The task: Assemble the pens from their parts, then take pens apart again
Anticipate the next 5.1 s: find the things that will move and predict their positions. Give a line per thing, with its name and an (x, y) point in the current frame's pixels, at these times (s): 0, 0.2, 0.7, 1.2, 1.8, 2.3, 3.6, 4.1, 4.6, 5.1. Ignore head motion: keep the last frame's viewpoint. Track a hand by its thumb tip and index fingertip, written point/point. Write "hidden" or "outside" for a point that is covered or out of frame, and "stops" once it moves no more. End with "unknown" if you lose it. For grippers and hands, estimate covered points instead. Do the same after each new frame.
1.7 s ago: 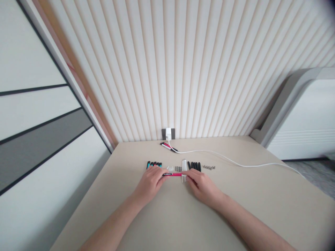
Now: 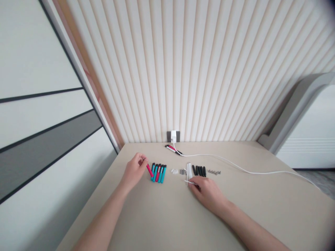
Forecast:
black pen grip section: (196, 185) (197, 185) hidden hidden hidden hidden hidden hidden hidden (189, 186)
white ink refill: (189, 182) (189, 182) (189, 170) (183, 164) (180, 162) (178, 162) (176, 169) (176, 168) (181, 182) (182, 185)
left hand: (147, 159)/(147, 160) (148, 160)/(148, 163) (146, 161)/(150, 162) (149, 163)/(152, 161) (149, 164)/(149, 163) (149, 163)/(150, 162) (171, 180)/(175, 175) (171, 178)/(175, 175) (179, 186)/(178, 183) (175, 186)/(180, 185)
right hand: (191, 183)/(189, 187) (192, 183)/(189, 186) (190, 172)/(189, 175) (187, 166)/(187, 168) (182, 164)/(183, 168) (179, 165)/(180, 168) (179, 172)/(178, 174) (178, 171)/(177, 172) (188, 186)/(179, 183) (184, 186)/(180, 185)

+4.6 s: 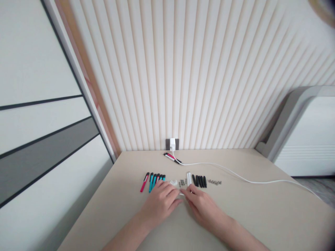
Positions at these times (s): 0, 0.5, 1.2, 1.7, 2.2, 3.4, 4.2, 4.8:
black pen grip section: hidden (191, 198) (190, 188) (195, 183) (196, 181) (188, 196) (189, 196) (195, 184)
white ink refill: (182, 195) (183, 198) (182, 191) (184, 187) (184, 188) (183, 187) (179, 183) (171, 186)
left hand: (181, 198)/(179, 195) (176, 199)/(180, 197) (175, 196)/(182, 191) (169, 196)/(182, 187) (170, 197)/(182, 188) (181, 199)/(179, 199) (175, 192)/(178, 196) (174, 191)/(177, 189)
right hand: (190, 199)/(180, 196) (186, 198)/(181, 198) (187, 193)/(184, 184) (191, 184)/(189, 177) (193, 183)/(189, 179) (183, 197)/(180, 196) (185, 197)/(181, 202) (192, 182)/(190, 186)

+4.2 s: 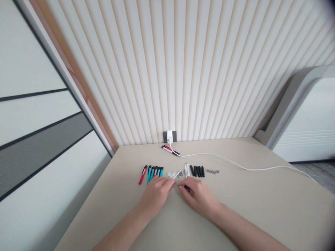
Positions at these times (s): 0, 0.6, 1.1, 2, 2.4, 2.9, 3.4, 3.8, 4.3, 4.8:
black pen grip section: (186, 187) (192, 175) hidden hidden hidden hidden hidden (207, 159) (206, 170) (207, 173)
white ink refill: (176, 175) (168, 178) (172, 174) (180, 175) (189, 178) stops
left hand: (172, 184)/(175, 187) (171, 183)/(174, 180) (173, 187)/(178, 179) (177, 195)/(186, 178) (176, 192)/(183, 184) (177, 195)/(181, 189) (177, 194)/(182, 189) (180, 196)/(183, 189) (183, 200)/(186, 192) (182, 201)/(185, 193)
right hand: (182, 188)/(179, 192) (189, 173)/(188, 177) (186, 173)/(187, 178) (181, 197)/(181, 198) (193, 180)/(188, 179) (196, 183)/(196, 188) (193, 179)/(187, 176) (207, 160)/(202, 159) (207, 164)/(205, 165) (204, 165)/(201, 164)

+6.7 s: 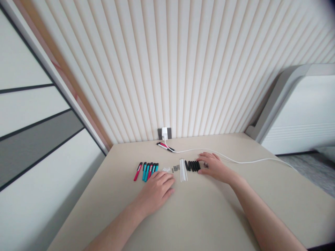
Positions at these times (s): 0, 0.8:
left hand: (174, 189)/(177, 183) (163, 176)/(167, 174)
right hand: (200, 172)/(196, 161) (194, 171)/(189, 159)

